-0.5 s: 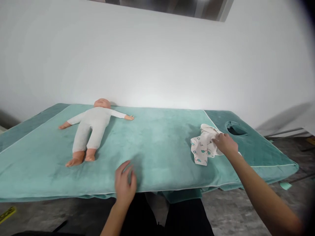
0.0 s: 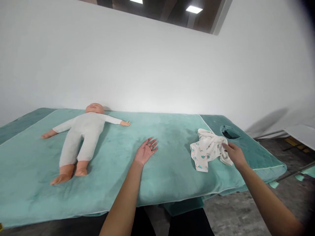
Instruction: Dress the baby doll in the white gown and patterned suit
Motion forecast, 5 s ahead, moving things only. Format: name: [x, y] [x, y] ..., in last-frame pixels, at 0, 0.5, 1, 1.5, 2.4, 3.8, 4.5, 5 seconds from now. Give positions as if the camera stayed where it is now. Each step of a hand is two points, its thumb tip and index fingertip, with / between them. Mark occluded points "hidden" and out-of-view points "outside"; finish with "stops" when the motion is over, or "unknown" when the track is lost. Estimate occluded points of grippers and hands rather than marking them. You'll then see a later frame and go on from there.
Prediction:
white long-sleeved baby gown: [191, 154] [174, 155] [172, 157] [171, 155] [156, 149] [128, 143] [151, 144] [151, 149]
patterned baby suit: [217, 140] [197, 170] [207, 176] [222, 163] [218, 164] stops

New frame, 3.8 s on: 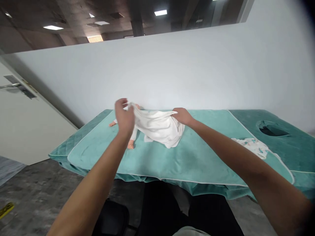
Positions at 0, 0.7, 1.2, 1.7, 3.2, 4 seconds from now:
white long-sleeved baby gown: [158, 127] [174, 126] [175, 132] [180, 135] [176, 130] [176, 134]
right hand: [170, 114]/[170, 117] [190, 107]/[189, 108] [192, 119]/[191, 117] [199, 120]/[198, 122] [197, 140]/[194, 140] [204, 132]/[206, 134]

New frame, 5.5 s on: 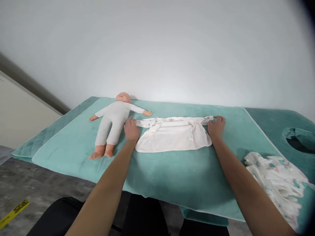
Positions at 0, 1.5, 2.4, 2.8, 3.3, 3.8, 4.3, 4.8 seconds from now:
right hand: [211, 121]/[212, 118] [163, 123]/[166, 116] [160, 127]/[163, 120] [153, 138]/[153, 132] [150, 147]/[148, 139] [176, 151]/[174, 142] [194, 152]/[191, 151] [193, 151]/[191, 150]

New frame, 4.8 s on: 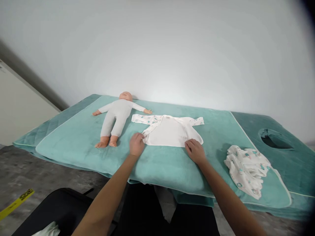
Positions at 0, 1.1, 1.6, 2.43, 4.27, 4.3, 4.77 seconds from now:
baby doll: [120, 110] [120, 110] [120, 110] [120, 110] [134, 110] [138, 110] [176, 128]
white long-sleeved baby gown: [170, 131] [171, 132] [171, 132] [171, 133] [155, 130] stops
left hand: [139, 139]/[143, 139] [136, 130]/[138, 130] [136, 130]/[138, 131] [136, 130]/[138, 131] [125, 117]/[134, 118] [128, 118]/[136, 118] [169, 134]/[174, 134]
right hand: [187, 145]/[186, 144] [205, 121]/[206, 121] [205, 125]/[206, 124] [192, 125]/[192, 120] [142, 95]/[142, 101] [142, 95]/[142, 101] [178, 112]/[177, 114]

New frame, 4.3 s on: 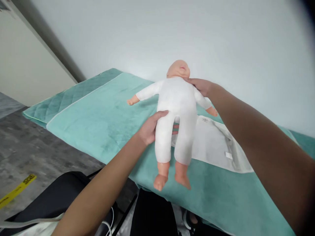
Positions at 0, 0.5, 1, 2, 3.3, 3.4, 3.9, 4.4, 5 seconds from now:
baby doll: [177, 102] [227, 141] [220, 141] [224, 142] [215, 141] [216, 142] [217, 142] [212, 137] [213, 139]
white long-sleeved baby gown: [211, 141] [211, 141] [211, 141] [195, 143] [192, 141] [194, 142] [195, 136] [195, 138] [223, 144]
left hand: [169, 114]/[176, 114] [227, 154]/[226, 151] [194, 125]/[194, 119] [193, 130]/[191, 126] [202, 121]/[197, 124] [209, 127]/[202, 129] [197, 117]/[196, 114] [199, 119]/[194, 123] [240, 128]/[233, 125]
right hand: [185, 81]/[180, 90] [233, 118]/[224, 118] [230, 120]/[229, 116] [195, 119]/[194, 114] [190, 122]/[190, 123] [191, 121]/[195, 121] [217, 128]/[216, 125] [233, 135]/[224, 133] [229, 137]/[220, 130]

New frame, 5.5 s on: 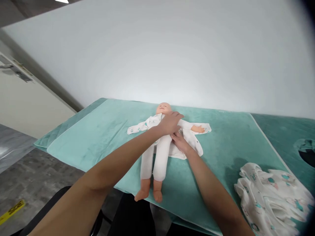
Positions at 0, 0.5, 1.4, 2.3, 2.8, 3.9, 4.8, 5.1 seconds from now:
white long-sleeved baby gown: [169, 140] [178, 142] [181, 137] [167, 131] [167, 127] stops
patterned baby suit: [271, 199] [271, 199] [271, 199] [271, 199] [271, 199] [229, 154] [229, 154] [228, 152]
left hand: [180, 127]/[184, 119] [177, 120]/[183, 119] unknown

